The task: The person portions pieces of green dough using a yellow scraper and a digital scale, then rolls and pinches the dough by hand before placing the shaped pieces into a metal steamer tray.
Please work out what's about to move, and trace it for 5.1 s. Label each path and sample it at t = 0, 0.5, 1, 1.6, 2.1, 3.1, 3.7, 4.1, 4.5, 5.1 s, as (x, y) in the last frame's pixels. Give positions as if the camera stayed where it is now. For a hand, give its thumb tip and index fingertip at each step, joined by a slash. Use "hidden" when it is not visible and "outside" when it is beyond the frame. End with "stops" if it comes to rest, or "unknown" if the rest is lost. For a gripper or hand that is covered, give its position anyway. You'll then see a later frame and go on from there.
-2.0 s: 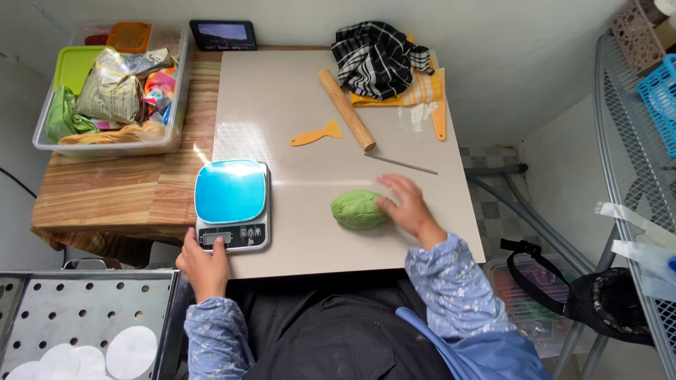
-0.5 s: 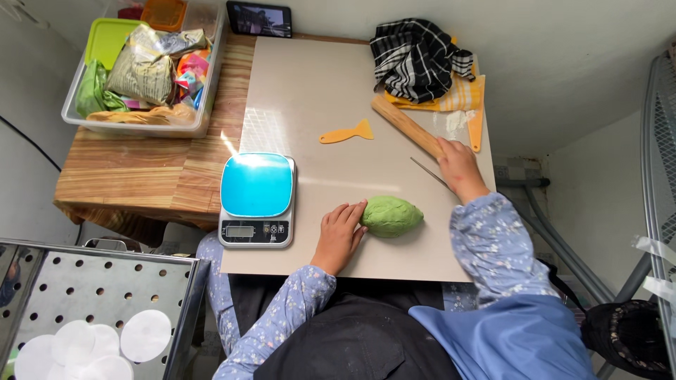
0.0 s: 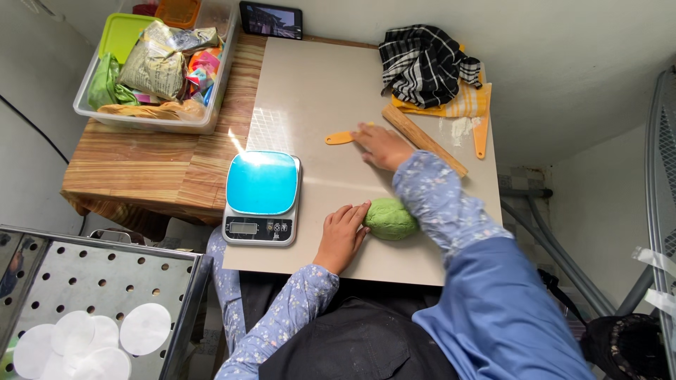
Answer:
yellow plastic scraper: (346, 136) (376, 163) (401, 170) (422, 235) (406, 233) (403, 248) (400, 238) (398, 230) (396, 222) (391, 218)
large green dough lump: (390, 218) (390, 218) (390, 218) (390, 222) (390, 217) (398, 220) (394, 216) (386, 211) (386, 214) (393, 205)
left hand: (368, 229)/(369, 203) (368, 229)/(369, 204) (366, 232)/(366, 206) (372, 241)/(371, 214) (383, 240)/(378, 212) (388, 243)/(389, 214) (381, 241)/(388, 212) (377, 242)/(387, 216) (385, 240)/(387, 217) (385, 238)/(386, 219)
right hand: (364, 158)/(352, 136) (390, 170)/(383, 158) (406, 184)/(408, 175) (436, 231)/(427, 221) (417, 219)/(407, 228) (395, 243)/(388, 242) (401, 226)/(395, 238) (403, 192)/(405, 211) (415, 205)/(405, 226) (397, 206)/(386, 222)

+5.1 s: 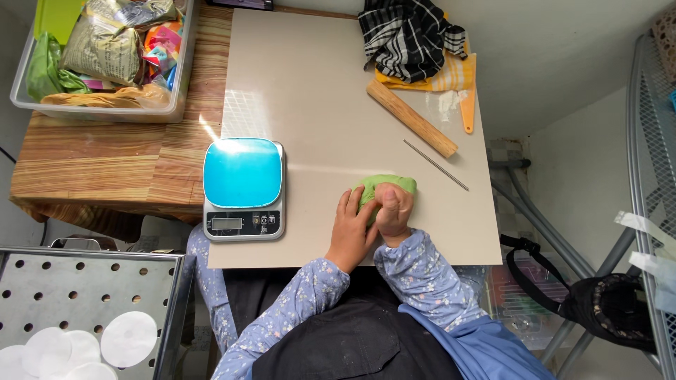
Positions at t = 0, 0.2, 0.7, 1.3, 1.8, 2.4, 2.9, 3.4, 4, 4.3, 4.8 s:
yellow plastic scraper: (385, 203) (383, 201) (378, 198) (387, 195) (396, 192) (365, 181) (372, 188) (392, 198) (419, 169) (418, 166) (423, 163)
large green dough lump: (384, 187) (380, 185) (382, 215) (388, 209) (384, 206) (402, 179) (399, 202) (423, 268) stops
left hand: (378, 222)/(377, 202) (377, 222)/(378, 202) (380, 225)/(377, 206) (380, 225)/(376, 209) (379, 225)/(377, 209) (372, 225)/(373, 206) (380, 225)/(376, 208) (434, 271)/(420, 251) (444, 291)/(438, 286) (451, 295)/(451, 296) (418, 266)/(424, 256)
right hand: (390, 189)/(378, 206) (387, 183)/(379, 200) (381, 166)/(381, 193) (391, 190)/(401, 210) (417, 151)/(409, 183) (372, 151)/(368, 176) (382, 159)/(382, 182) (416, 145)/(406, 168) (468, 116)/(448, 141) (468, 111)/(445, 133) (372, 147)/(376, 134)

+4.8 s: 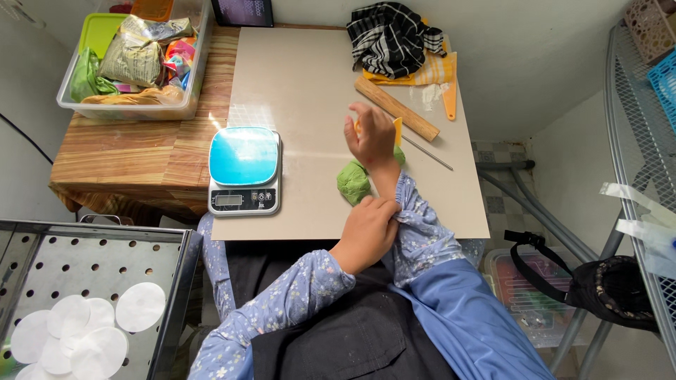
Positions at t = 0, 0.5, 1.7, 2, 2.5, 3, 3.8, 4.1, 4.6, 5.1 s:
yellow plastic scraper: (395, 131) (370, 157) (286, 291) (335, 216) (295, 226) (342, 216) (400, 203) (388, 203) (398, 194) (360, 181)
large green dough lump: (359, 177) (359, 177) (359, 177) (359, 177) (359, 177) (359, 177) (359, 177) (359, 177) (359, 177) (356, 143)
left hand: (393, 221)/(398, 211) (398, 248)/(404, 256) (406, 262)/(397, 255) (377, 193)/(372, 181) (250, 107)/(252, 110) (260, 123)/(286, 114) (254, 199)/(208, 175) (253, 199)/(210, 175) (272, 203)/(226, 191) (365, 207)/(348, 192)
right hand: (350, 119)/(352, 107) (406, 107)/(406, 109) (251, 244)/(245, 255) (300, 222)/(295, 210) (276, 223)/(277, 224) (271, 237)/(268, 243) (399, 161)/(396, 170) (382, 163)/(379, 173) (409, 153)/(401, 166) (391, 158)/(371, 184)

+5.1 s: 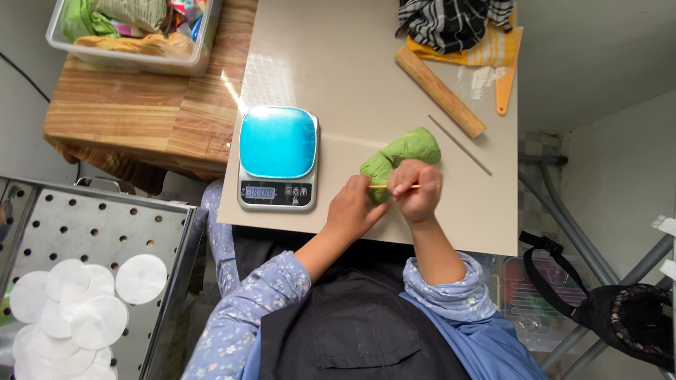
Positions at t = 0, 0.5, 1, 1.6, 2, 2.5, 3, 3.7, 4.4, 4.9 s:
yellow plastic scraper: (389, 187) (377, 191) (378, 194) (378, 197) (364, 189) (366, 200) hidden hidden (395, 209) (390, 186)
small green dough piece: hidden hidden hidden hidden (363, 202) (362, 202) (354, 197) (274, 150) stops
left hand: (387, 208)/(370, 189) (382, 206)/(363, 192) (378, 217)/(373, 200) (377, 212)/(367, 205) (370, 212)/(356, 192) (370, 210)/(359, 181) (356, 202)/(358, 188) (357, 192)/(359, 165) (370, 191)/(365, 181) (367, 194)/(365, 189)
right hand: (431, 167)/(401, 191) (395, 169)/(384, 195) (390, 204)/(374, 220) (417, 183)/(390, 203) (386, 174)/(367, 197) (397, 181)/(374, 204) (408, 194)/(390, 208) (397, 199)/(381, 209) (445, 194)/(416, 218) (412, 168)/(396, 185)

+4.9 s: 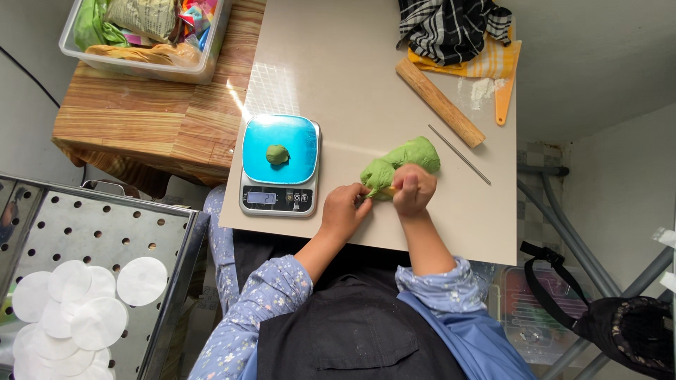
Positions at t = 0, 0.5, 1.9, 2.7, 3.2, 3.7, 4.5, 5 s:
yellow plastic scraper: (390, 191) (395, 198) (366, 190) (357, 190) (359, 191) (356, 193) (359, 202) (359, 203)
bunch of white round paper liners: (81, 312) (81, 312) (81, 312) (57, 317) (75, 343) (63, 357) (82, 344) (95, 335)
left hand: (368, 200)/(366, 195) (373, 204)/(368, 202) (275, 157)/(275, 153) (22, 274)/outside (160, 284)/(124, 261) (133, 329)/(112, 330) (162, 326)/(153, 338) (30, 332)/outside
right hand: (412, 173)/(396, 191) (436, 169)/(416, 198) (371, 165)/(366, 191) (372, 163)/(366, 187) (379, 157)/(374, 184) (374, 160)/(371, 183) stops

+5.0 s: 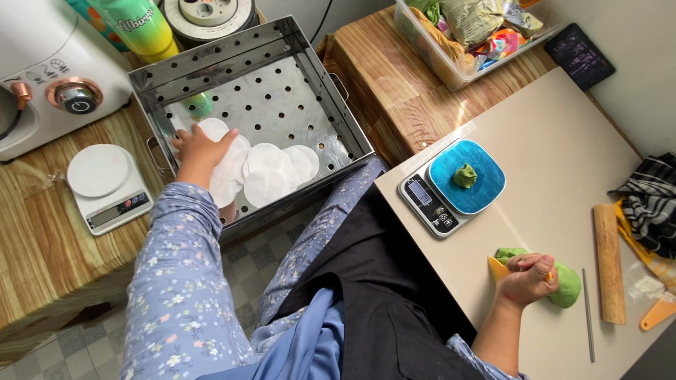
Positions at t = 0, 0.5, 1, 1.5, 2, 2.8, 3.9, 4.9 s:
bunch of white round paper liners: (246, 167) (296, 170) (274, 171) (237, 198) (238, 202) (241, 194) (249, 184) (438, 96)
left hand: (237, 130)/(192, 126) (313, 160)/(312, 135) (297, 187)/(307, 173) (238, 210)/(255, 175) (229, 216)/(237, 186) (232, 197)/(238, 187) (246, 194)/(246, 180) (443, 95)/(407, 76)

